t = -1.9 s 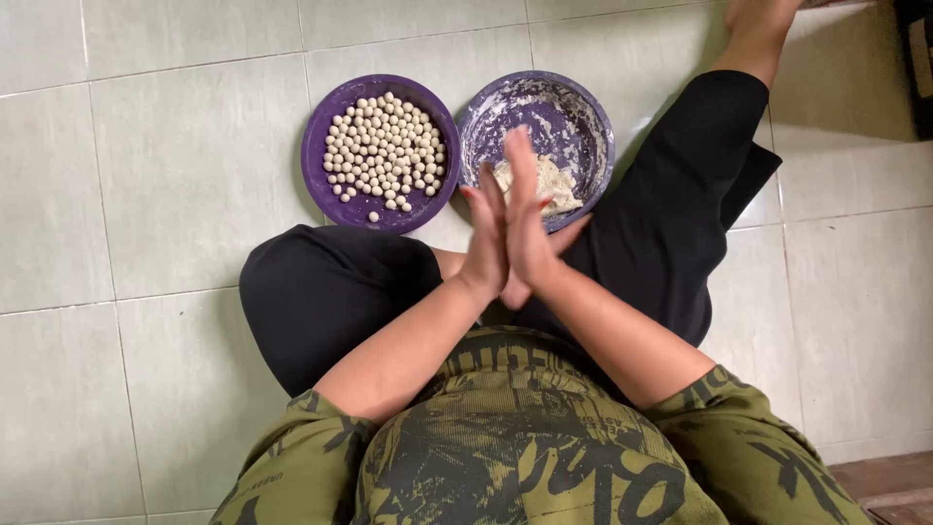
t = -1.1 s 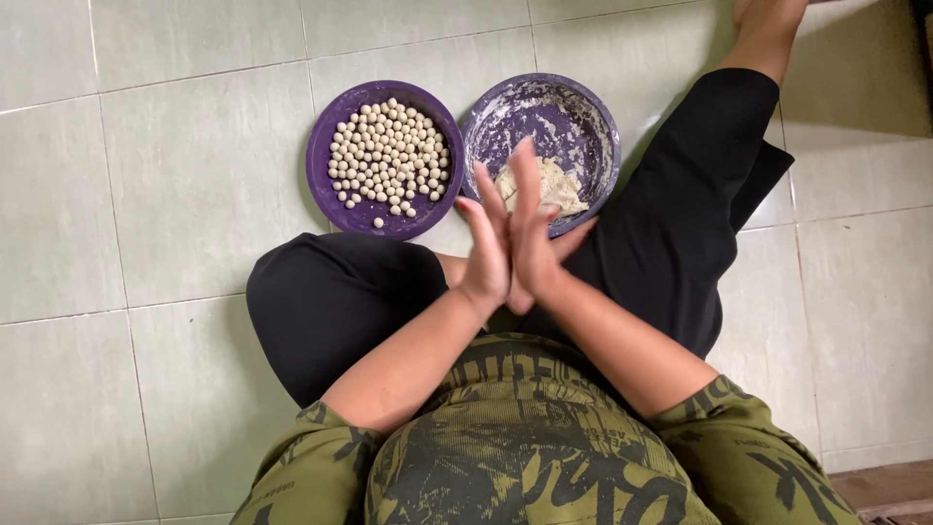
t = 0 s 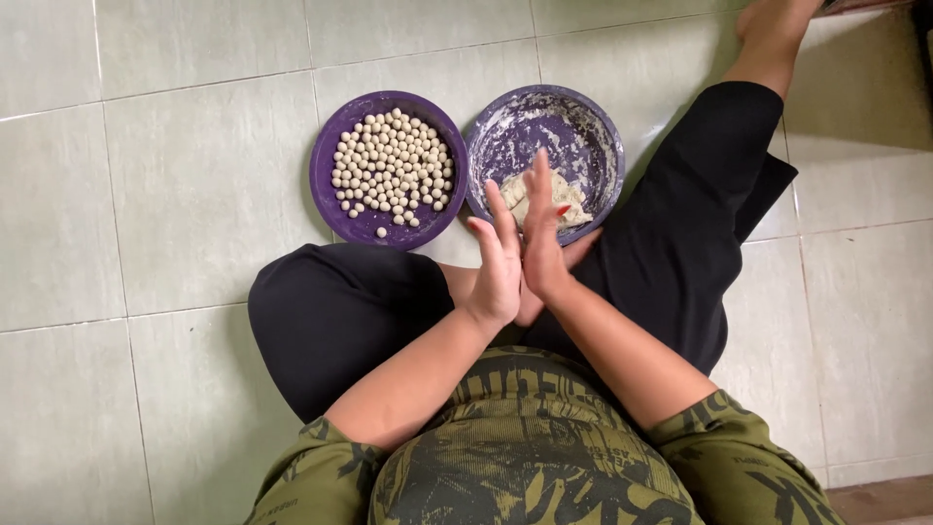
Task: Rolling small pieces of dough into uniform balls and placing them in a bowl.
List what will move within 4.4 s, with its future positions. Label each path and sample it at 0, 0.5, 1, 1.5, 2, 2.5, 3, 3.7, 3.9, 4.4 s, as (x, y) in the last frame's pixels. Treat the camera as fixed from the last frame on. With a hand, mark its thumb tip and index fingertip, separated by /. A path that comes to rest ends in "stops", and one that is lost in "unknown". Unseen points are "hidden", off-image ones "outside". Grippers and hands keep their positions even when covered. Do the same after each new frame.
left hand: (495, 216)/(505, 171) (457, 210)/(481, 169) (452, 210)/(473, 171) (458, 212)/(481, 168) (464, 214)/(502, 193) (472, 210)/(500, 192) (418, 183)/(443, 196) (432, 187)/(437, 194) (467, 206)/(470, 203) (497, 226)/(496, 217)
right hand: (566, 210)/(548, 153) (568, 222)/(541, 151) (541, 257)/(511, 177) (562, 213)/(538, 150) (536, 222)/(524, 164) (541, 223)/(522, 168) (566, 200)/(536, 181) (529, 223)/(528, 195) (525, 218)/(525, 210) (511, 224)/(516, 211)

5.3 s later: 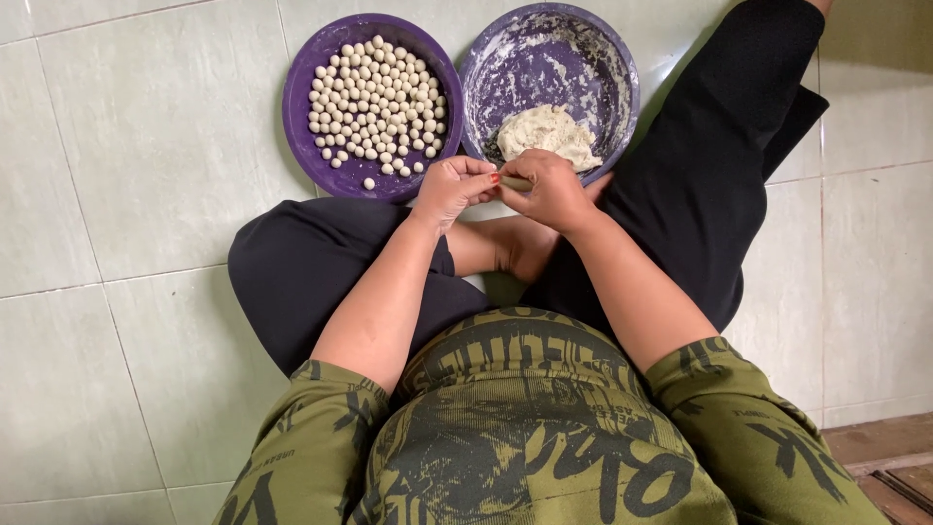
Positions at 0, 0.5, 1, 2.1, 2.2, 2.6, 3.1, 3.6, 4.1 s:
thin strip of dough: (513, 182) (552, 150) hidden hidden (572, 163) stops
left hand: (500, 177)/(494, 170) (474, 151)/(474, 146) (488, 155)/(494, 163) (475, 138)/(508, 100) (463, 133)/(497, 89) (457, 136)/(479, 96) (496, 149)/(514, 104) (500, 142)/(519, 101) (479, 131)/(500, 95)
right hand: (497, 188)/(502, 177) (532, 140)/(537, 132) (488, 178)/(489, 155) (560, 151)/(521, 78) (551, 161)/(513, 90) (561, 167)/(528, 101) (585, 140)/(557, 77) (587, 151)/(551, 72) (568, 169)/(539, 96)

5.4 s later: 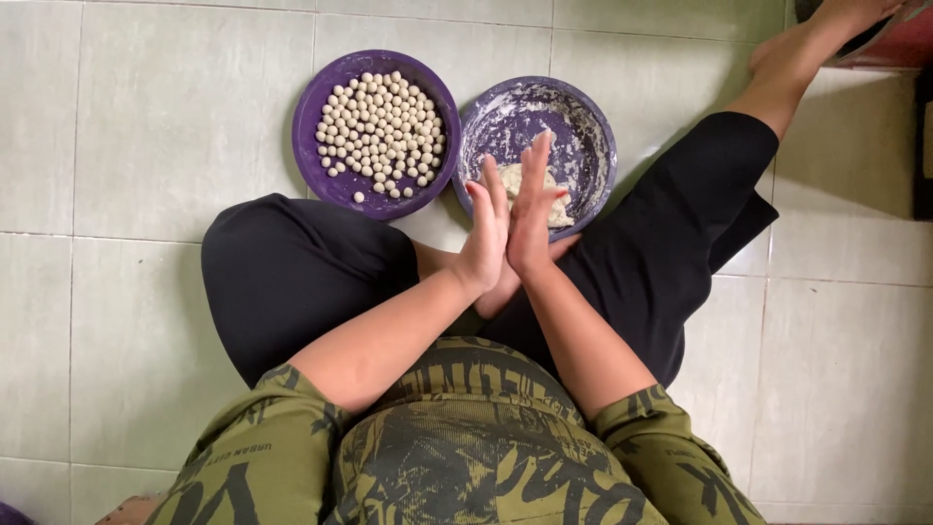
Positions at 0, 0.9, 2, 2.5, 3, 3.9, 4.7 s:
thin strip of dough: hidden hidden (522, 196) (488, 221) (482, 218) hidden hidden
left hand: (481, 208)/(490, 163) (454, 172)/(489, 152) (373, 147)/(375, 150) (472, 215)/(470, 205) (467, 216)/(464, 209) (436, 165)/(481, 175) (462, 184)/(504, 173)
right hand: (563, 193)/(546, 134) (536, 213)/(521, 151) (518, 200)/(521, 189) (474, 226)/(478, 208) (481, 219)/(478, 211) (455, 222)/(455, 213) (502, 235)/(482, 150)

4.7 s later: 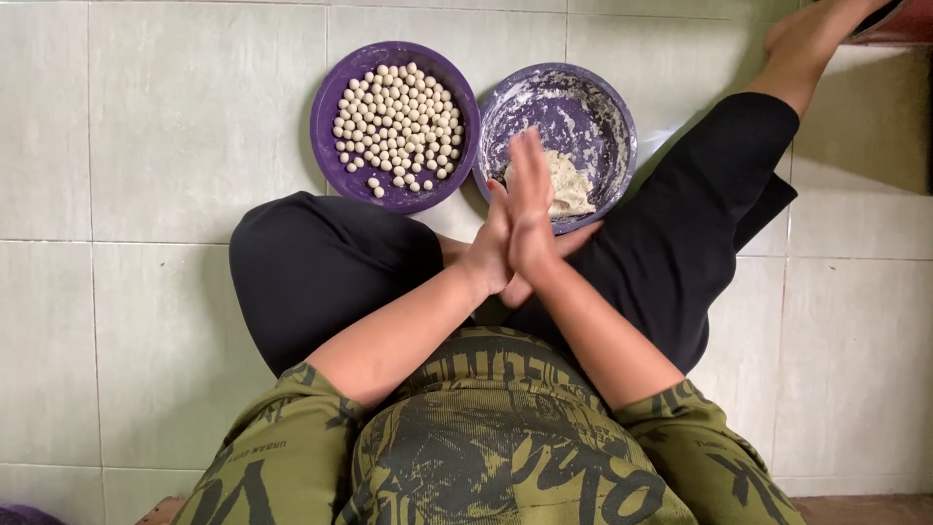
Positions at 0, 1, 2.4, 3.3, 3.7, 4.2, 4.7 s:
left hand: (491, 173)/(530, 161) (493, 157)/(522, 138) (495, 169)/(515, 121) unknown
right hand: (540, 221)/(514, 137) (562, 214)/(540, 132) (611, 210)/(588, 134) (602, 201)/(592, 127) (525, 177)/(528, 156) (534, 216)/(542, 204) (556, 218)/(555, 209)

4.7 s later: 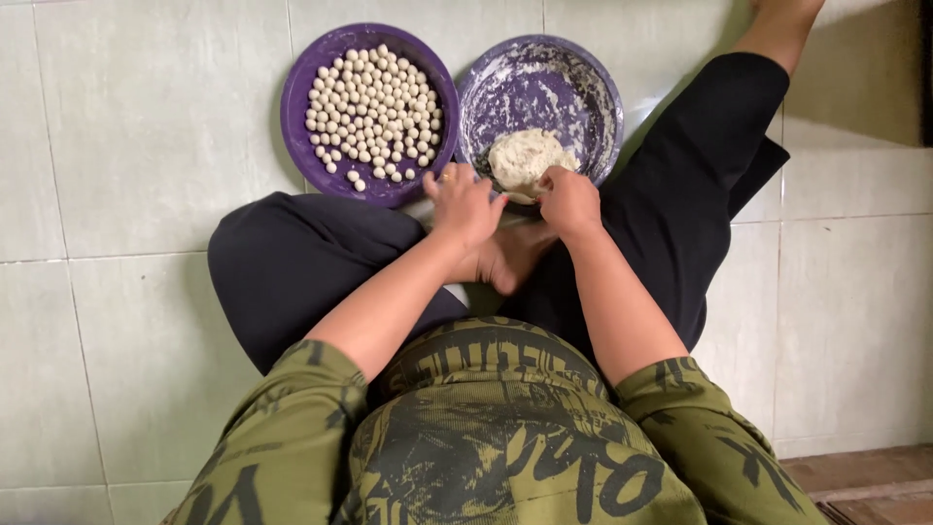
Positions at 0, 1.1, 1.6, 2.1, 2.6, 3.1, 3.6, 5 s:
thin strip of dough: (522, 197) (515, 188) (515, 181) (516, 174) (572, 175) stops
left hand: (500, 199)/(488, 190) (501, 190)/(497, 185) (487, 181)/(483, 174) (486, 170)/(485, 170) (443, 133)/(505, 138) (449, 144)/(496, 117) (464, 140)/(496, 107) (488, 155)/(511, 107)
right hand: (544, 197)/(543, 188) (500, 196)/(502, 185) (520, 165)/(523, 161) (498, 179)/(498, 161) (471, 189)/(465, 181) (557, 183)/(519, 106) (553, 173)/(526, 104) (577, 170)/(558, 99)

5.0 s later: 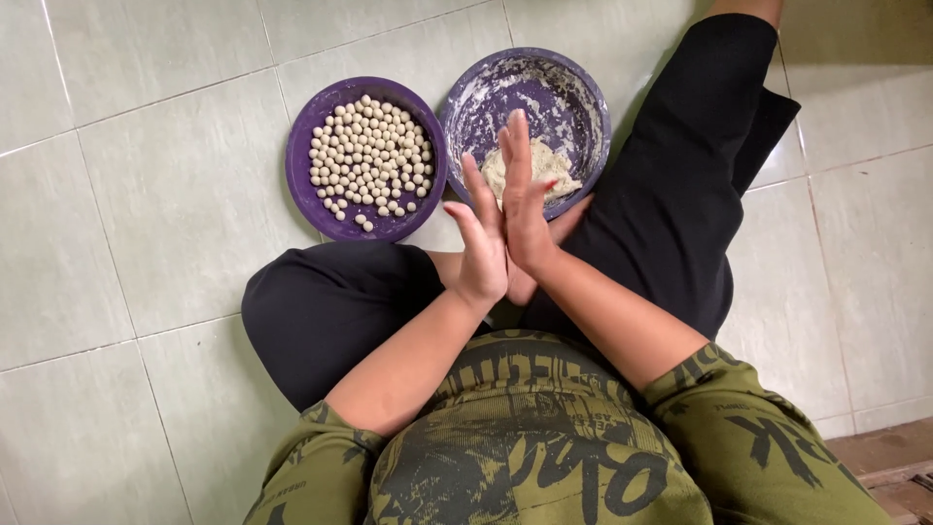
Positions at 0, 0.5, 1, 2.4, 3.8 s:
thin strip of dough: (548, 192) (548, 192) (548, 192) (505, 204) (487, 221)
left hand: (457, 194)/(475, 142) (439, 191)/(461, 141) (429, 192)/(448, 145) (312, 184)/(328, 183) (479, 221)/(476, 216)
right hand: (550, 187)/(521, 124) (542, 187)/(518, 120) (542, 184)/(517, 120) (511, 213)/(514, 197) (479, 229)/(476, 216)

